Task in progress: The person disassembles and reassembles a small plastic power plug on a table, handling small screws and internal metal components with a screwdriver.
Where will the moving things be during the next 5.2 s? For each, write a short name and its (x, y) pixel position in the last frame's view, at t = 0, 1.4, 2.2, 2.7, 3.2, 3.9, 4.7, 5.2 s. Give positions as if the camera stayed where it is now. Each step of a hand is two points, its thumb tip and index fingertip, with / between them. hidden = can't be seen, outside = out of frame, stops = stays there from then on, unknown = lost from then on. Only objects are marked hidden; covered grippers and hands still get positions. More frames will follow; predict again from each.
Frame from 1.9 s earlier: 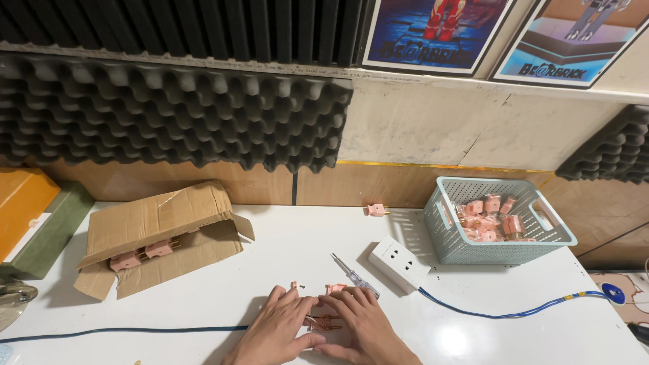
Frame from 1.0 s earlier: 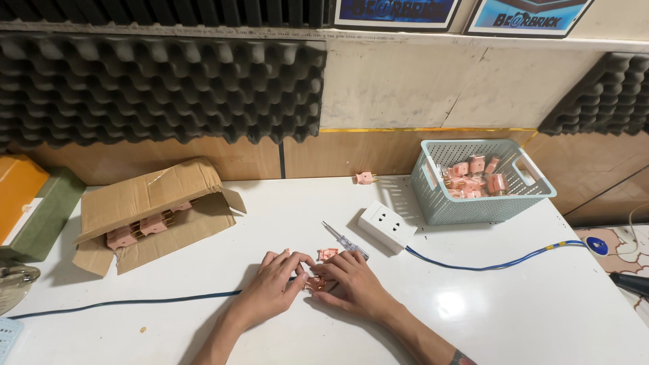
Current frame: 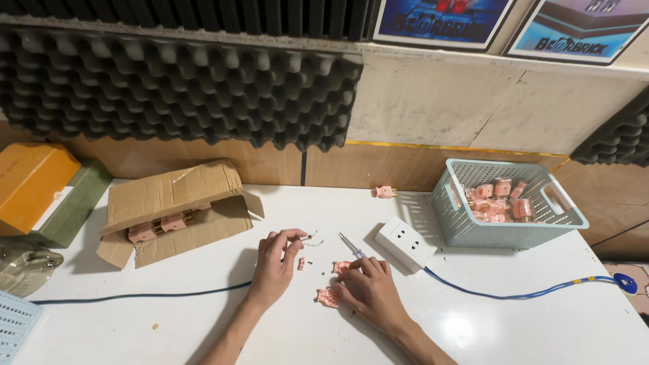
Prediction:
blue cable with stripped ends: (162, 294) (179, 273) stops
left hand: (297, 243)/(304, 239) (312, 253)/(317, 242) (304, 255)/(304, 237) (325, 274)/(326, 253) (340, 286)/(339, 263) (337, 285)/(342, 271) (333, 300)/(343, 277) (338, 303)/(347, 271)
right hand: (337, 287)/(335, 280) (348, 268)/(345, 262) (360, 284)/(358, 277) (349, 287)/(348, 282) (354, 283)/(347, 281) (351, 287)/(346, 283) (353, 291)/(345, 284) (348, 290)/(343, 284)

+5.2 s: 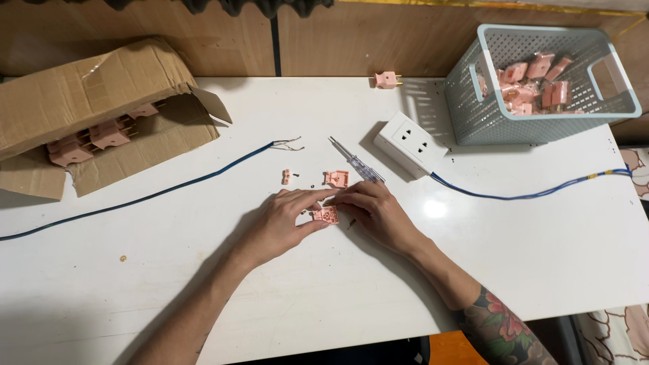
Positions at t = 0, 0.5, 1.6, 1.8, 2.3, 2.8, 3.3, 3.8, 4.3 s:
left hand: (331, 227)/(340, 191) (322, 200)/(331, 186) (330, 215)/(336, 199) (333, 220)/(339, 199) (327, 229)/(336, 201) (330, 230)/(337, 200) (330, 231)/(335, 200) (311, 195)/(312, 191) (309, 197)/(309, 190)
right hand: (341, 208)/(335, 202) (339, 207)/(334, 201) (341, 214)/(338, 208) (338, 216)/(337, 210) (342, 215)/(339, 210) (345, 213)/(344, 210) (347, 213)/(340, 209) (354, 229)/(354, 222) (356, 219)/(356, 214)

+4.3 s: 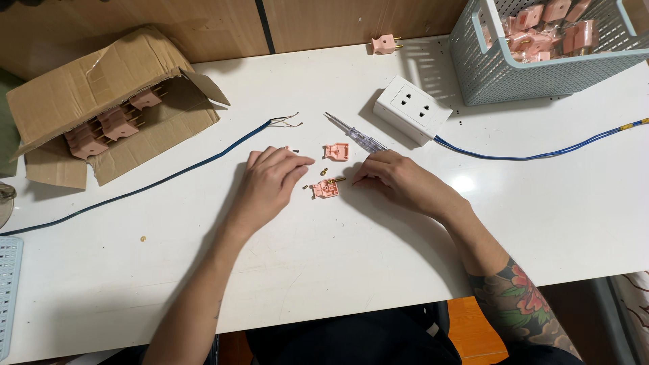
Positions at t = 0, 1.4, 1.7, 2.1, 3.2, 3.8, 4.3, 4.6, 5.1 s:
brass plug pin: hidden (340, 171) (345, 168) (349, 164) (336, 175) (335, 174) (336, 180) (334, 186) (333, 191)
small brass terminal block: (323, 171) (331, 170) (374, 257) (374, 257) (323, 169) (319, 168) (318, 173) (315, 178) (312, 186)
left hand: (308, 171)/(309, 164) (321, 171)/(327, 164) (321, 182)/(325, 171) (380, 281)/(378, 265) (324, 175)/(331, 168) (323, 174)/(330, 167) (330, 183)/(329, 159) (328, 204)/(326, 181) (325, 198)/(323, 189)
right hand: (357, 189)/(357, 184) (344, 175)/(338, 170) (355, 171)/(351, 166) (356, 164)/(352, 163) (343, 174)/(336, 171) (345, 173)/(339, 168) (338, 181)/(334, 176) (344, 187)/(338, 182) (343, 188)/(334, 188)

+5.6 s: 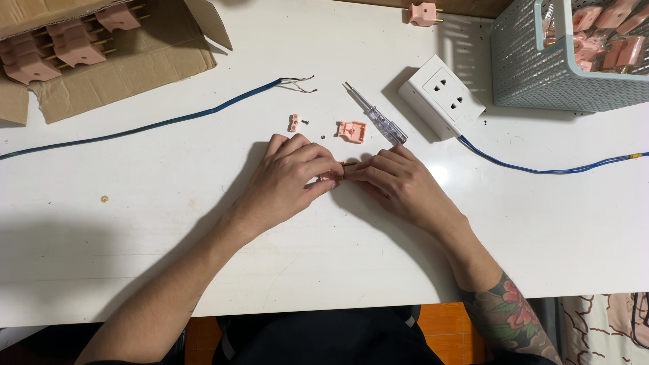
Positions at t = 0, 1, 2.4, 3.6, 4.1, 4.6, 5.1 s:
pink plug housing base: (331, 173) (332, 172) (339, 181) (328, 177) (325, 177) (319, 181) (318, 182)
left hand: (333, 183)/(335, 177) (334, 183)/(339, 163) (351, 163)/(336, 133) (328, 191)/(339, 136) (330, 192)/(341, 133) (329, 189)/(345, 130) (321, 189)/(337, 135)
right hand: (356, 179)/(351, 179) (363, 183)/(355, 184) (352, 172)/(350, 168) (344, 172)/(347, 167) stops

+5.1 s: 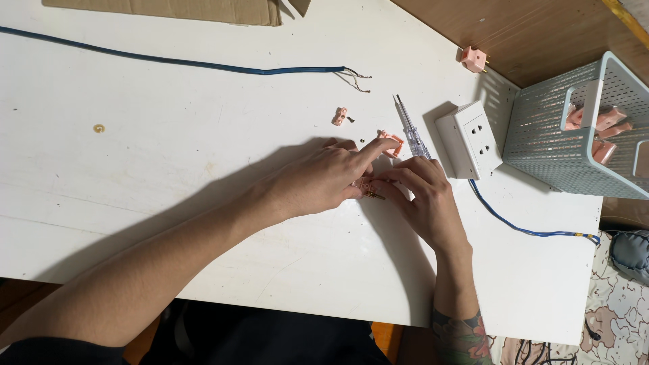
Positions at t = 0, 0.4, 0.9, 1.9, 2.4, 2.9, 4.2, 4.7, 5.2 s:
left hand: (357, 194)/(398, 147) (359, 196)/(403, 147) (358, 196)/(403, 145) (356, 195)/(399, 148) (355, 196)/(398, 144) (378, 210)/(402, 146) (374, 197)/(378, 155) (350, 191)/(369, 165) (347, 193)/(373, 163)
right hand: (376, 183)/(380, 179) (376, 183)/(379, 179) (381, 183)/(380, 180) (372, 183)/(380, 181) (370, 182)/(384, 180) (389, 176)/(397, 176) (391, 177)/(395, 174) (379, 181)/(383, 178) (374, 184)/(376, 180)

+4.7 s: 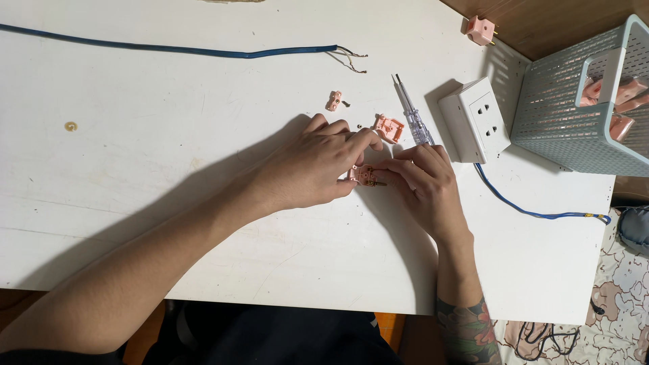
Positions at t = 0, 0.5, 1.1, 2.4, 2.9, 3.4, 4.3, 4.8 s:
pink plug housing base: (361, 175) (360, 176) (362, 177) (388, 192) (388, 192) (388, 192) (375, 179) (374, 179)
clear-handled screwdriver: (413, 115) (413, 115) (413, 115) (463, 170) (446, 177) (438, 178) (430, 172) (432, 173)
brass plug pin: (377, 169) (375, 171) hidden (409, 192) (409, 192) (409, 192) (395, 179) (394, 180)
brass plug pin: (380, 184) (379, 186) hidden (405, 204) (405, 204) (405, 204) (391, 191) (390, 191)
right hand: (379, 170)/(382, 166) (373, 172)/(375, 169) (373, 169)/(386, 156) (497, 184)/(510, 181) (474, 190)/(489, 185) (462, 189)/(480, 187) (450, 183)/(462, 151) (450, 183)/(465, 161)

